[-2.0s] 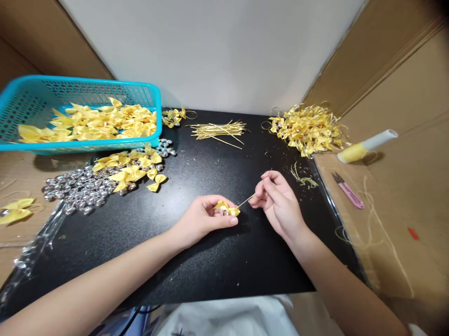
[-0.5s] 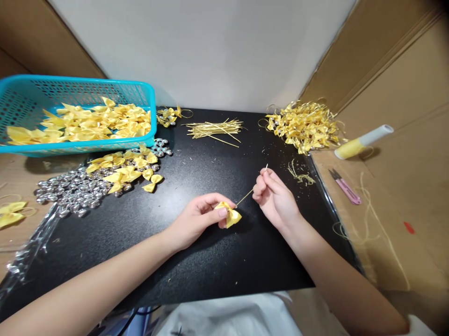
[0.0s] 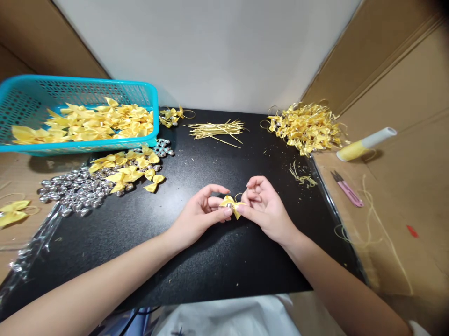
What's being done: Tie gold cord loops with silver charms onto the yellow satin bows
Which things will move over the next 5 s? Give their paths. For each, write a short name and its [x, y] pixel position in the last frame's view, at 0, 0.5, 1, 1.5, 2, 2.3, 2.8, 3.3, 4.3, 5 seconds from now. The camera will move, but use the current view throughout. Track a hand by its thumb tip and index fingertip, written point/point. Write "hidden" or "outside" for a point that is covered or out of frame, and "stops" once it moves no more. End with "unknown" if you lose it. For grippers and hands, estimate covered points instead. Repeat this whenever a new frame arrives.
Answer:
yellow satin bow with silver charm: [232, 205] [231, 201] [232, 198] [231, 201] [226, 209] [231, 216] [234, 219] [235, 225] [237, 228] [227, 202]
needle with yellow thread: [241, 194] [240, 189] [240, 189] [240, 192] [244, 193] [251, 198] [250, 202] [252, 202] [250, 199] [248, 193]
left hand: [234, 211]/[227, 198] [234, 206]/[216, 203] [231, 205]/[218, 195] [234, 210]/[231, 206] [232, 215]/[223, 212] [234, 226]/[237, 216] [237, 227]/[240, 222] [239, 231]/[240, 227] [241, 237]/[232, 223] [224, 195]/[230, 198]
right hand: [235, 210]/[250, 192] [237, 204]/[255, 196] [237, 201]/[256, 199] [235, 203]/[257, 201] [256, 184]/[252, 178] [259, 180]/[256, 179] [257, 179]/[254, 180] [258, 178]/[258, 179] [257, 176]/[255, 177] [256, 177]/[253, 178]

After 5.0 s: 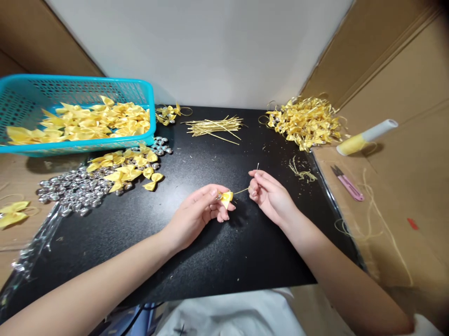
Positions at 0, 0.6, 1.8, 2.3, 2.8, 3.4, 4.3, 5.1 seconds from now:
yellow satin bow with silver charm: [225, 199] [224, 200] [226, 204] [229, 203] [225, 208] [232, 207] [232, 210] hidden
left hand: [222, 191]/[228, 195] [222, 189]/[228, 199] [235, 217]/[233, 201] [231, 205]/[235, 199] [235, 216]/[232, 210] [234, 209]/[239, 203] [234, 208]/[238, 194] [230, 220]/[228, 222]
right hand: [254, 173]/[252, 174] [254, 174]/[252, 175] [256, 174]/[253, 175] [255, 172]/[254, 174] [255, 174]/[254, 175] [257, 173]/[255, 174] [256, 174]/[254, 174] [239, 173]/[241, 173]

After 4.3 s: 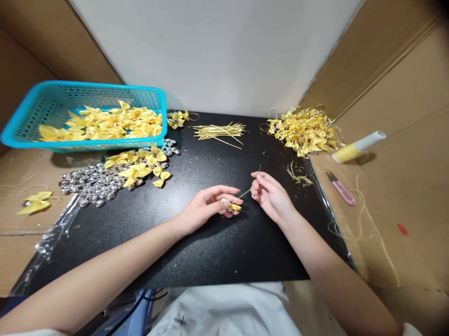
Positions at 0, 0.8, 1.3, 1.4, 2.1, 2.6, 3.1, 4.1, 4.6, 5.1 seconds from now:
needle with yellow thread: [249, 190] [243, 185] [230, 187] [229, 188] [229, 195] [230, 196] [232, 182] stops
gold cord: hidden hidden hidden hidden hidden hidden hidden [218, 182] [227, 194] [228, 202]
left hand: [235, 205]/[239, 194] [231, 217]/[229, 220] [223, 220]/[223, 224] [226, 222]/[226, 223] [228, 227]/[236, 214] [230, 220]/[236, 216] [219, 200]/[222, 204] [207, 182]/[209, 188] [220, 189]/[222, 193] [226, 200]/[228, 197]
right hand: [256, 175]/[254, 176] [241, 174]/[242, 175] [231, 175]/[229, 176] [230, 175]/[228, 176] [230, 173]/[227, 173] [230, 172]/[227, 171] [230, 148]/[232, 145] [232, 183]/[233, 186] [238, 203]/[238, 213] [234, 196]/[240, 195]

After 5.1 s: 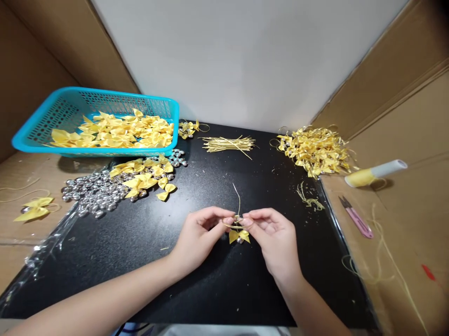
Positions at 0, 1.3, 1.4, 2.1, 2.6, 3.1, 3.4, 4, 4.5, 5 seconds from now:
gold cord: [235, 225] [234, 230] [234, 230] [229, 232] [239, 223] [240, 236] [244, 239] [242, 245] [242, 249] [241, 251]
left hand: [233, 223]/[235, 219] [233, 224]/[235, 222] [234, 225]/[236, 223] [231, 225]/[228, 217] [232, 232]/[229, 223] [234, 233]/[230, 234] [235, 228]/[231, 232] [242, 230]/[237, 226] [241, 230]/[236, 225] [237, 231]/[236, 230]
right hand: [242, 221]/[248, 219] [240, 221]/[247, 223] [239, 221]/[247, 224] [239, 224]/[234, 232] [247, 221]/[245, 232] [246, 231]/[243, 238] [246, 227]/[244, 232] [246, 230]/[242, 237] stops

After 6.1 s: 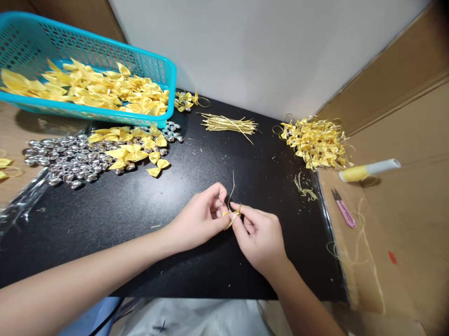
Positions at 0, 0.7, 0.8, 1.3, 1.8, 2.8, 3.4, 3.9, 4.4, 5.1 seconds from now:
yellow satin bow with silver charm: [230, 216] [225, 221] [229, 210] [222, 197] [227, 201] [227, 209] [237, 225] [243, 236] [239, 202] [235, 203]
needle with yellow thread: [234, 186] [226, 189] [224, 190] [226, 185] [231, 193] [242, 209] [239, 197] [243, 213] [242, 207] [240, 208]
gold cord: [235, 217] [233, 212] [231, 201] [213, 193] [212, 200] [206, 208] [216, 221] [217, 236] [211, 205] [212, 205]
left hand: [235, 218]/[223, 207] [236, 215]/[216, 198] [233, 207]/[211, 194] [226, 195]/[222, 185] [228, 202]/[228, 196] [226, 210]/[219, 212] [235, 225]/[230, 226] [240, 232]/[233, 236] [234, 208]/[228, 208] [233, 209]/[227, 210]
right hand: [234, 216]/[228, 211] [236, 216]/[235, 227] [239, 222]/[240, 231] [248, 224]/[246, 233] [248, 213]/[248, 221] [251, 199]/[253, 205] [236, 191]/[239, 196] [244, 190]/[245, 196] [248, 209]/[245, 216] [249, 210]/[247, 217]

